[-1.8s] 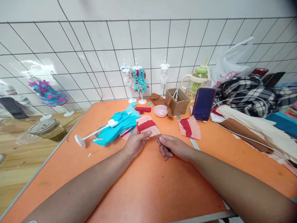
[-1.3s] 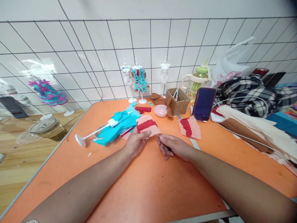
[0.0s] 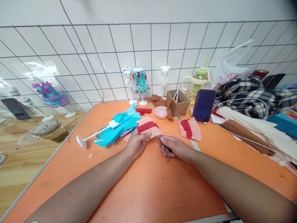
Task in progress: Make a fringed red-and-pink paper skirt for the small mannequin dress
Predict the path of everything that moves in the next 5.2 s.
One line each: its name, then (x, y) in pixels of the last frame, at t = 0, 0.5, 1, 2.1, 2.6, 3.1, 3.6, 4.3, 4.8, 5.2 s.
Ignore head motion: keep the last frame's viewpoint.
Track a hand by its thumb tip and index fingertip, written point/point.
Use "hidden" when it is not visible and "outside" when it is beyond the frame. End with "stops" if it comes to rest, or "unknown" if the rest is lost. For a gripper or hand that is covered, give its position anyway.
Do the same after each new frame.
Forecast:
left hand: (153, 133)/(152, 124) (152, 133)/(151, 124) (152, 133)/(151, 124) (152, 133)/(151, 126) (152, 133)/(150, 124) (152, 133)/(151, 126) (152, 133)/(151, 124) (150, 130)/(148, 127) (153, 133)/(151, 129) (154, 133)/(152, 130)

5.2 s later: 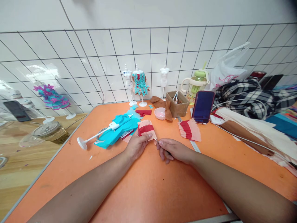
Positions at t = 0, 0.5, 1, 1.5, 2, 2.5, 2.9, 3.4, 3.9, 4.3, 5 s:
left hand: (154, 134)/(152, 131) (153, 133)/(151, 127) (152, 132)/(148, 125) (153, 132)/(148, 127) (153, 132)/(148, 132) stops

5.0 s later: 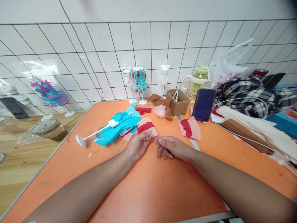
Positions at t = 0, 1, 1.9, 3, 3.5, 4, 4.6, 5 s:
left hand: (152, 132)/(149, 129) (152, 131)/(151, 128) (151, 131)/(148, 127) (152, 132)/(149, 128) (151, 131)/(148, 129) (152, 132)/(151, 125) (151, 131)/(149, 125) (152, 131)/(149, 123)

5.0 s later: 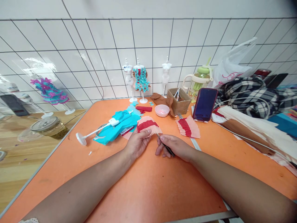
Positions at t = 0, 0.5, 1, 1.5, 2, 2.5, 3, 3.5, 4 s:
left hand: (152, 130)/(150, 122) (153, 130)/(149, 120) (153, 130)/(149, 121) (152, 129)/(149, 124) (152, 130)/(150, 122) (152, 131)/(150, 123) (152, 131)/(150, 126) (153, 131)/(150, 129) (151, 130)/(148, 128)

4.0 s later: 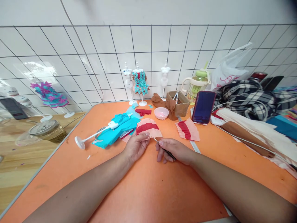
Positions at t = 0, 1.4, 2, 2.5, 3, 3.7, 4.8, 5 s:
red-and-pink crepe paper skirt piece: (148, 128) (147, 129) (158, 133) (157, 130) (148, 128) stops
small black thread snips: (165, 149) (165, 140) (173, 133) (176, 127) (164, 154) stops
left hand: (151, 133)/(147, 131) (152, 134)/(151, 130) (161, 142)/(161, 139) (157, 138)/(156, 139) (152, 133)/(150, 132) (153, 135)/(152, 132) (154, 135)/(153, 134) (154, 135)/(154, 134)
right hand: (158, 141)/(158, 151) (159, 137)/(158, 147) (160, 140)/(165, 137) (172, 125)/(170, 130) (157, 143)/(157, 152) stops

